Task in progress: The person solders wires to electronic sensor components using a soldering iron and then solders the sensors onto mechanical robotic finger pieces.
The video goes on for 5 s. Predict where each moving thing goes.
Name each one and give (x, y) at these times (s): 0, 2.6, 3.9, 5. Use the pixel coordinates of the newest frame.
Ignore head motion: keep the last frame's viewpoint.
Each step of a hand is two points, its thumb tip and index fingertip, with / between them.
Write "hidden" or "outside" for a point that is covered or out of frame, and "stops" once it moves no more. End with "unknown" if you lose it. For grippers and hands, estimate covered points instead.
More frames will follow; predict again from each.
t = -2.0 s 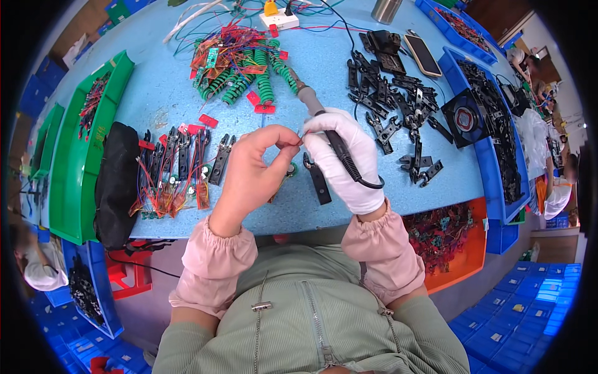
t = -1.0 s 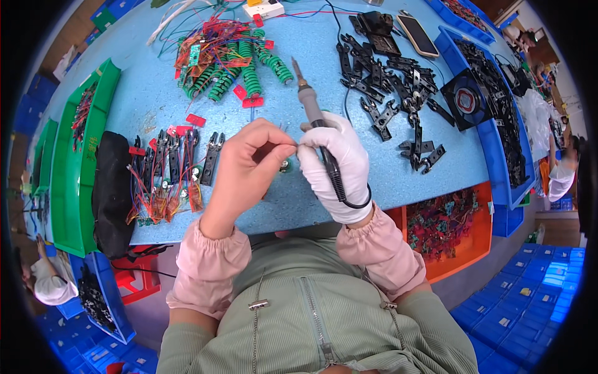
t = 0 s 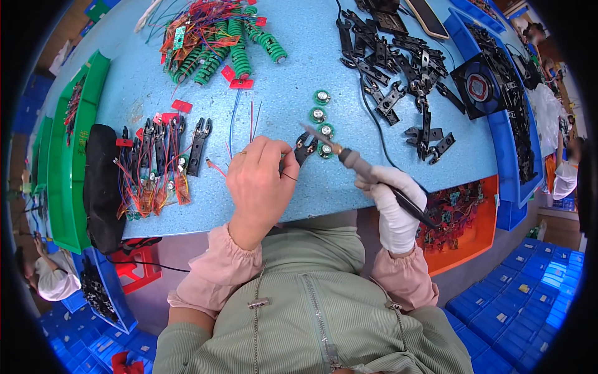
soldering iron: (363, 168) (356, 159) (320, 130) (362, 173)
right hand: (374, 186)/(369, 167) (346, 195)/(352, 170) (313, 169)/(314, 138) (353, 203)/(357, 182)

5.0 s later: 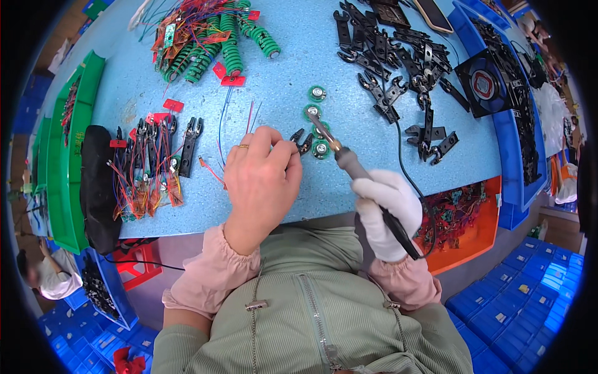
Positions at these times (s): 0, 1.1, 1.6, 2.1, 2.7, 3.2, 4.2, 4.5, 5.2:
soldering iron: (359, 174) (354, 201) (359, 201) (409, 128) (368, 44) (370, 38) (365, 108) (352, 109) (296, 123)
black plastic finger piece: (299, 145) (302, 147) (304, 147) (306, 147) (309, 146) (305, 150) (296, 158) (244, 148) (189, 148)
black plastic finger piece: (392, 93) (392, 93) (392, 93) (392, 93) (374, 96) (361, 99) (344, 151) (339, 153) (297, 172)
circuit board with colored wires and red tab: (241, 150) (244, 146) (244, 146) (244, 144) (245, 141) (245, 143) (245, 146) (205, 149) (177, 184)
small round green sensor: (320, 149) (320, 149) (320, 149) (320, 149) (320, 149) (320, 149) (320, 149) (320, 149) (270, 154)
right hand: (349, 205)/(353, 184) (348, 219)/(351, 203) (355, 219)/(356, 201) (387, 164)/(396, 142) (372, 93)/(362, 55) (380, 93)/(367, 45) (361, 179)/(351, 123) (345, 171)/(344, 120) (309, 187)/(286, 137)

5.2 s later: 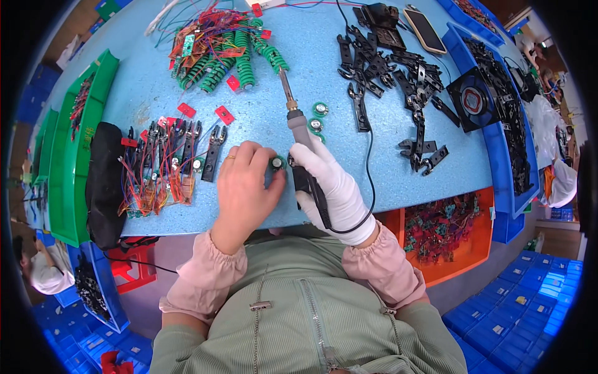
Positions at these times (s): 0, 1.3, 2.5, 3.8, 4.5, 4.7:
soldering iron: (302, 136) (324, 72) (236, 127) (249, 106) (243, 116) (277, 98)
circuit board with colored wires and red tab: hidden outside (240, 170) (240, 161) (235, 165) (241, 163)
small round green sensor: (277, 163) (269, 158) hidden (253, 147) (270, 159) (272, 156)
left hand: (279, 177)/(279, 153) outside (240, 175)/(236, 176) (243, 176)/(247, 171) (233, 183)/(236, 178) (251, 176)/(254, 171)
right hand: (310, 195)/(293, 147) (313, 109)/(315, 76) (264, 172)/(227, 139) (269, 148)/(235, 112) (280, 157)/(238, 120) (295, 161)/(260, 113)

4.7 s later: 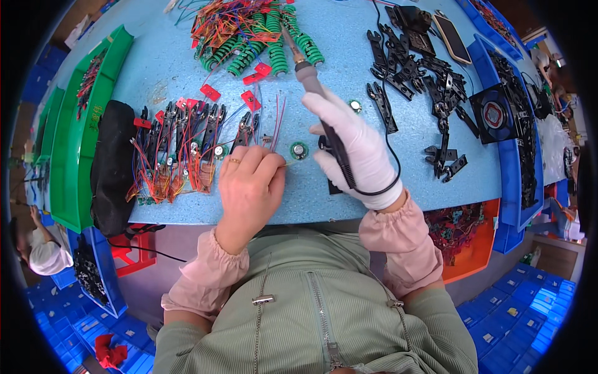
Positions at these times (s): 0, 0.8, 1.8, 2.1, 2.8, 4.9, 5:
soldering iron: (314, 89) (341, 117) (365, 186) (365, 187) (367, 188) (367, 155) (364, 151)
left hand: (275, 167)/(280, 162) (288, 165)/(289, 164) stops
right hand: (325, 156)/(297, 103) (336, 164)/(341, 125) (374, 198)/(368, 181) (371, 203)/(366, 185) (372, 207)/(365, 190) (362, 192)/(362, 167) (356, 190)/(355, 163)

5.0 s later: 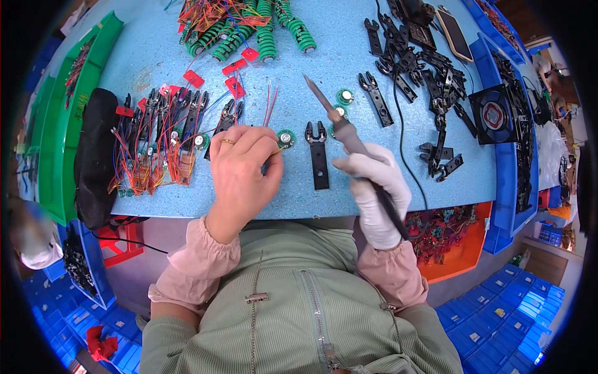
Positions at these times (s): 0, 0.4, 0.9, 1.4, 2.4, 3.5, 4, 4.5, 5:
soldering iron: (353, 145) (278, 104) (284, 99) (292, 99) (319, 118) (334, 201) (326, 201) (325, 204) (345, 192)
left hand: (271, 155)/(275, 152) (273, 155)/(275, 151) (268, 164)/(272, 157) (282, 149)/(286, 146) stops
right hand: (343, 186)/(343, 157) (288, 145)/(265, 115) (290, 145)/(268, 110) (287, 146)/(278, 105) (306, 149)/(304, 118) (327, 217)/(330, 200) (321, 216)/(324, 199) (320, 216)/(322, 201) (333, 209)/(339, 193)

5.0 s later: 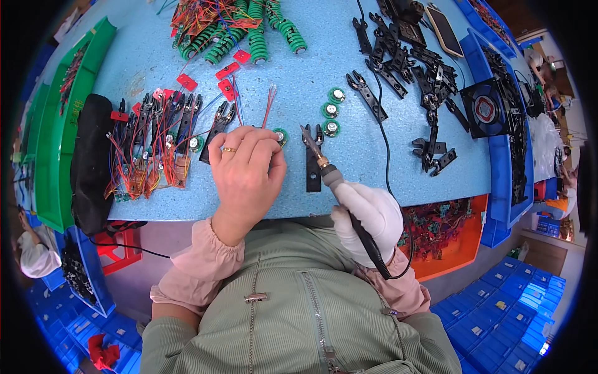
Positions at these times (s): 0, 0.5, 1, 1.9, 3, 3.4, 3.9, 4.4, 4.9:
soldering iron: (340, 189) (341, 154) (341, 152) (341, 151) (325, 91) (267, 54) (280, 45) (306, 85) (307, 92)
circuit board with colored wires and red tab: (259, 148) (259, 149) (259, 148) (257, 153) (235, 150) (236, 157) (232, 145) (247, 145) (251, 146)
right hand: (329, 207)/(334, 190) (327, 183)/(328, 162) (327, 179)/(330, 159) (327, 179)/(331, 159) (312, 126)/(307, 100) (270, 82)/(253, 57) (276, 88)/(264, 58) (295, 108)/(292, 93) (298, 113)/(297, 102)

